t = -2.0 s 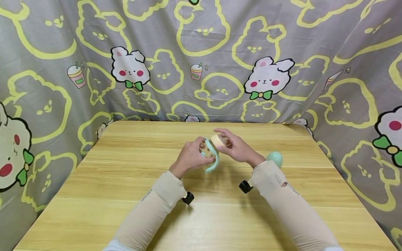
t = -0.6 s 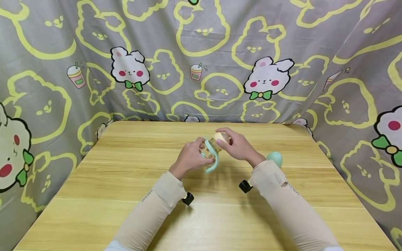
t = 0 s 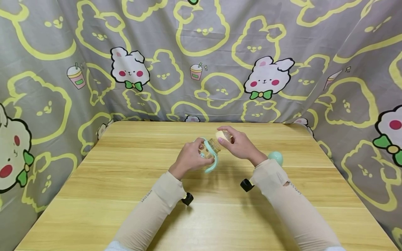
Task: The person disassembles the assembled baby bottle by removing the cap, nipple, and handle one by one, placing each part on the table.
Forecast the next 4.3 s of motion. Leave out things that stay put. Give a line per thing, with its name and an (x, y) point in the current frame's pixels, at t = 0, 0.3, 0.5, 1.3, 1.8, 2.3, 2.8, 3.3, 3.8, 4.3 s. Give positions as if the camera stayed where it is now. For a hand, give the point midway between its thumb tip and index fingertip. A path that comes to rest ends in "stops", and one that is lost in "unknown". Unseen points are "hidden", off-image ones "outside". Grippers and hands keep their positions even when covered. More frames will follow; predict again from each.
nipple with cream ring and straw: (222, 136) (223, 134) (224, 132) (228, 128) (231, 124) (234, 122) (236, 121) (239, 121) (238, 125) (234, 131)
right hand: (218, 135) (219, 133) (220, 131) (224, 126) (227, 122) (229, 120) (232, 119) (235, 118) (234, 123) (229, 129)

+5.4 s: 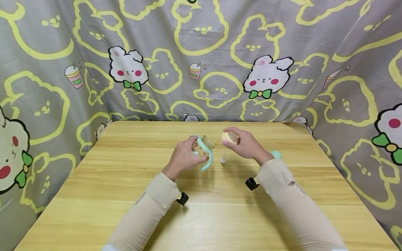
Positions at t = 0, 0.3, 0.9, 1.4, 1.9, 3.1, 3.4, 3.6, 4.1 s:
nipple with cream ring and straw: (229, 138) (232, 140) (241, 142) (244, 146) (245, 151) (245, 155) stops
right hand: (223, 137) (226, 139) (235, 140) (239, 145) (241, 150) (242, 155) stops

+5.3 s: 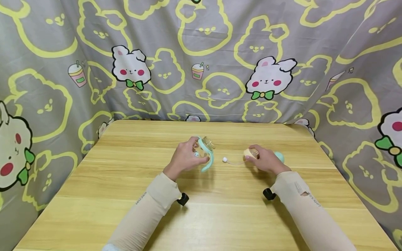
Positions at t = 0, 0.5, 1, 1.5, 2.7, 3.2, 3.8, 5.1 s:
mint green bottle handle ring: (205, 147) (205, 147) (204, 148) (203, 145) (207, 140) (207, 140) (207, 138) (208, 136)
right hand: (249, 152) (251, 151) (255, 150) (249, 143) (216, 149) (213, 149) (214, 148) (216, 146)

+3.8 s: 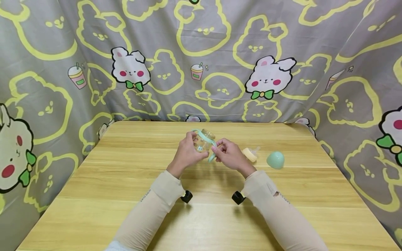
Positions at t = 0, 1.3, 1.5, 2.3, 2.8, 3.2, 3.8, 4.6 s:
mint green bottle handle ring: (206, 138) (207, 136) (207, 136) (208, 135) (208, 135) (222, 125) (215, 125) (218, 127)
right hand: (213, 148) (215, 146) (215, 146) (217, 144) (217, 143) (223, 136) (225, 136) (228, 137)

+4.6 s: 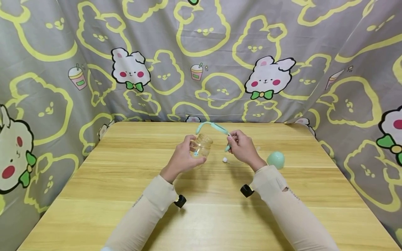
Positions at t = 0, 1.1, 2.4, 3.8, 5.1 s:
clear baby bottle body: (202, 146) (192, 145) (185, 144) (183, 145) (165, 151)
mint green bottle handle ring: (217, 127) (213, 136) (201, 151) stops
left hand: (201, 149) (192, 147) (185, 146) (183, 147) (166, 147)
right hand: (228, 137) (223, 146) (209, 160) (228, 144) (280, 143)

